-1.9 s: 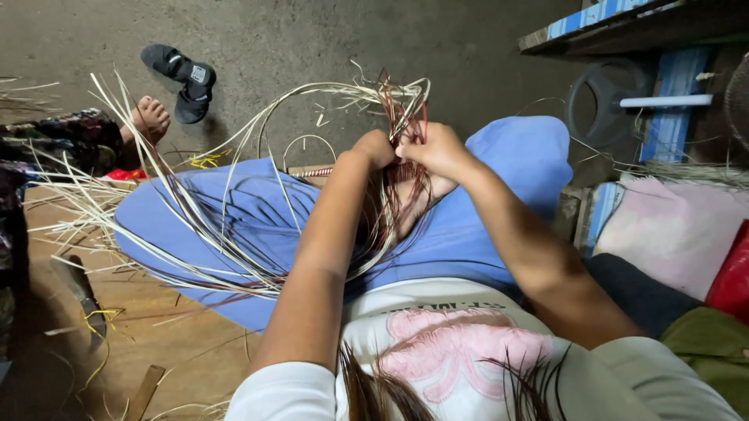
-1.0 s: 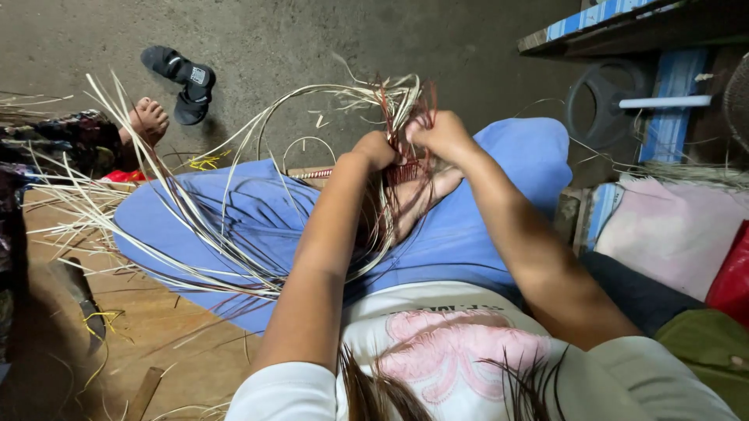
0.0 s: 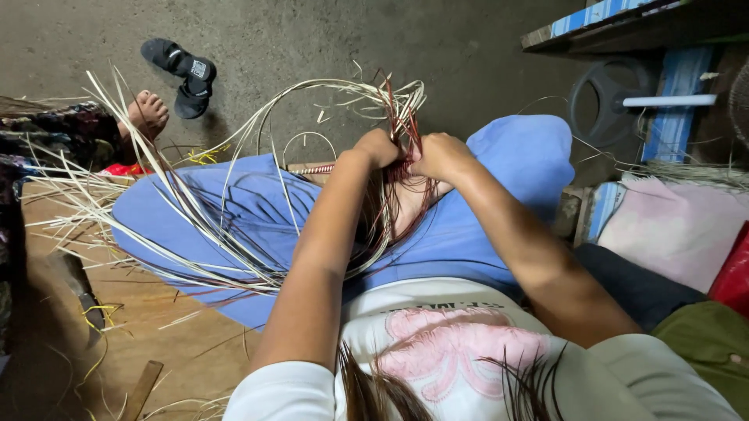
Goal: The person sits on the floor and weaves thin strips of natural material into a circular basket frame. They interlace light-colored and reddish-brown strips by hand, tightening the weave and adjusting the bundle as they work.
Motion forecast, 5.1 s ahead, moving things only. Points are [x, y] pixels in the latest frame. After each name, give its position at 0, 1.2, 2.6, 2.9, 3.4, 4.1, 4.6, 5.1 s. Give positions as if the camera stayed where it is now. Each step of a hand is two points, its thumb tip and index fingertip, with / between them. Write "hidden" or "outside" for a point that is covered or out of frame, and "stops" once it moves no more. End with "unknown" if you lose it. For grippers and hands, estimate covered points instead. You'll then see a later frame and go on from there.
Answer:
right hand: [410, 171]/[421, 161] [411, 161]/[423, 157] [408, 149]/[419, 146] [403, 153]/[412, 151] [412, 167]/[421, 155] [413, 145]/[414, 151] [410, 135]/[417, 133] [408, 144]/[416, 141]

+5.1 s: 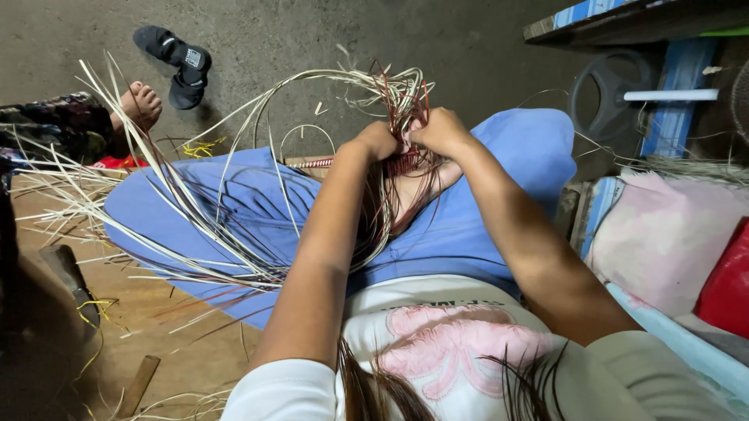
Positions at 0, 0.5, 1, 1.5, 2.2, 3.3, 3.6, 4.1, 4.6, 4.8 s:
left hand: [402, 147]/[399, 143] [400, 147]/[399, 147] [402, 147]/[400, 148] [402, 151]/[400, 151] [409, 152]/[402, 149] [409, 147]/[405, 144] [415, 130]/[410, 126] [419, 111]/[416, 102] [403, 94]/[392, 87] [408, 96]/[395, 95]
right hand: [408, 138]/[415, 136] [406, 148]/[413, 143] [414, 146]/[419, 148] [418, 141]/[420, 141] [420, 140]/[417, 136] [413, 144]/[419, 141] [418, 137]/[414, 122] [411, 167]/[400, 154] [421, 171]/[396, 170] [422, 197]/[395, 184]

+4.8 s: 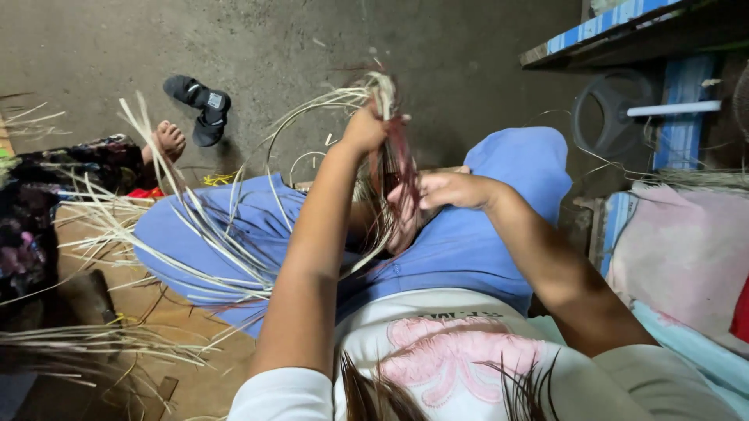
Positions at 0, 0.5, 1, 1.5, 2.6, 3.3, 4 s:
left hand: [403, 119]/[392, 119] [407, 155]/[416, 153] [409, 182]/[431, 181] [406, 164]/[426, 148] [354, 66]/[366, 32] [352, 65]/[335, 28] [327, 168]/[370, 117]
right hand: [416, 209]/[391, 198] [414, 162]/[388, 163] [373, 121]/[351, 110] [371, 120]/[347, 119] [364, 61]/[348, 68] [387, 78]/[355, 91] [420, 32]/[399, 42]

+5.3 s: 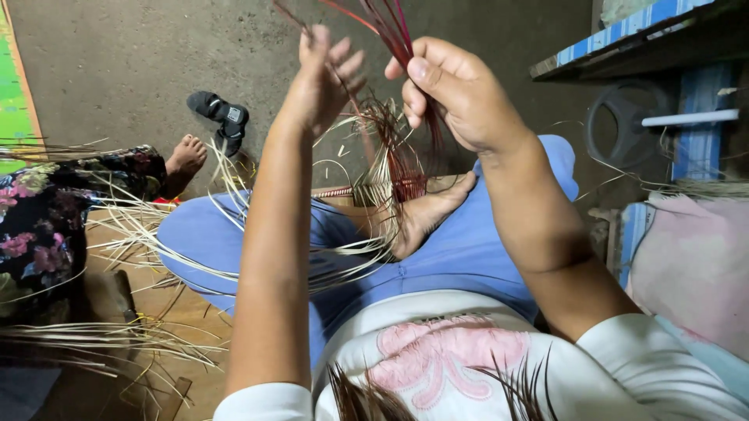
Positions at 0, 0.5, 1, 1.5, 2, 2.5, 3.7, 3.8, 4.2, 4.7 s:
left hand: [325, 39]/[324, 29] [355, 106]/[416, 120] [351, 71]/[388, 85] [336, 0]/outside [412, 151]/[410, 140] [391, 214]/[365, 190] [356, 153]/[361, 155] [343, 185]/[350, 193] [322, 276]/[314, 281] [375, 122]/[367, 120]
right hand: [411, 63]/[394, 75] [362, 114]/[346, 105] [391, 173]/[363, 167] [354, 279]/[333, 266] [348, 275]/[348, 271] [341, 174]/[336, 177] [334, 213]/[324, 204] [352, 221]/[337, 212] [373, 145]/[360, 134] [362, 231]/[364, 229]

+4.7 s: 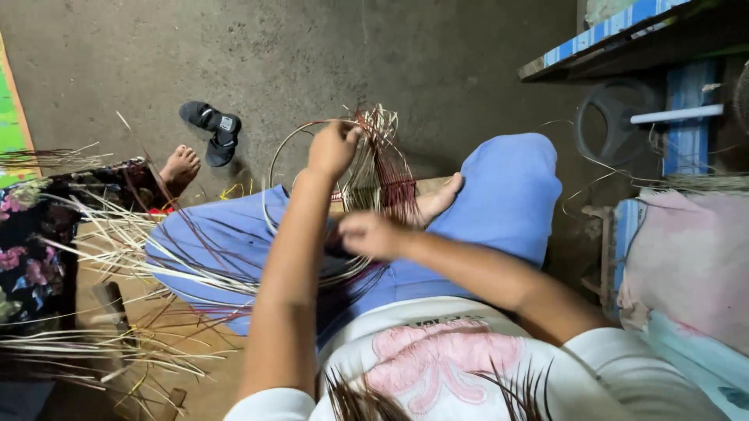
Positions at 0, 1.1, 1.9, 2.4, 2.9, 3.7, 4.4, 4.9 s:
partly woven basket of cream and reddish-brown strips: [379, 191] [380, 193] [381, 198] [378, 200] [378, 198] [381, 200] stops
left hand: [361, 133]/[353, 130] [360, 130]/[357, 108] [356, 144]/[347, 129] [337, 150]/[325, 147] [348, 188]/[337, 177] [358, 192]/[354, 190] [358, 196]/[355, 192] [357, 193]/[353, 184]
right hand: [350, 241]/[351, 239] [368, 166]/[364, 157] [385, 137]/[390, 126] [364, 162]/[373, 168] [362, 128]/[364, 119] [348, 139]/[348, 139] [353, 196]/[359, 197] [326, 181]/[326, 186]

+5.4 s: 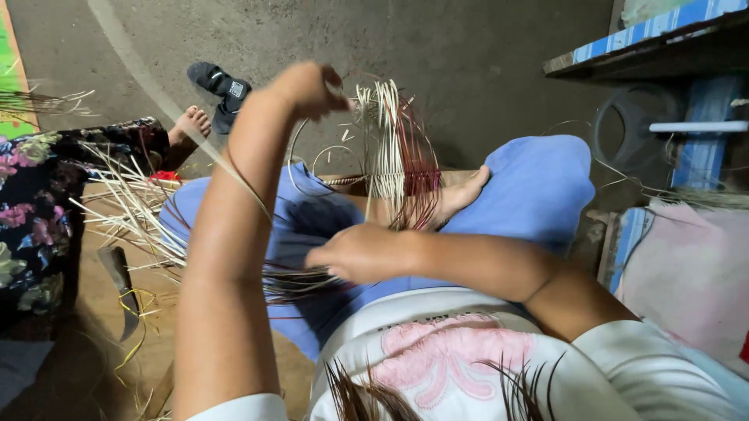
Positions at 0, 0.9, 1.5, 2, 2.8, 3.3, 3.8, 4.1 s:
left hand: [351, 107]/[339, 85] [409, 141]/[408, 135] [427, 184]/[425, 180] [424, 179]/[426, 173] [419, 183]/[430, 172] stops
right hand: [340, 270]/[312, 271] [432, 146]/[433, 141] [438, 167]/[439, 171] [429, 177]/[439, 179] [439, 166]/[439, 167] [450, 157]/[438, 157] [440, 173]/[434, 164] [447, 156]/[443, 158]

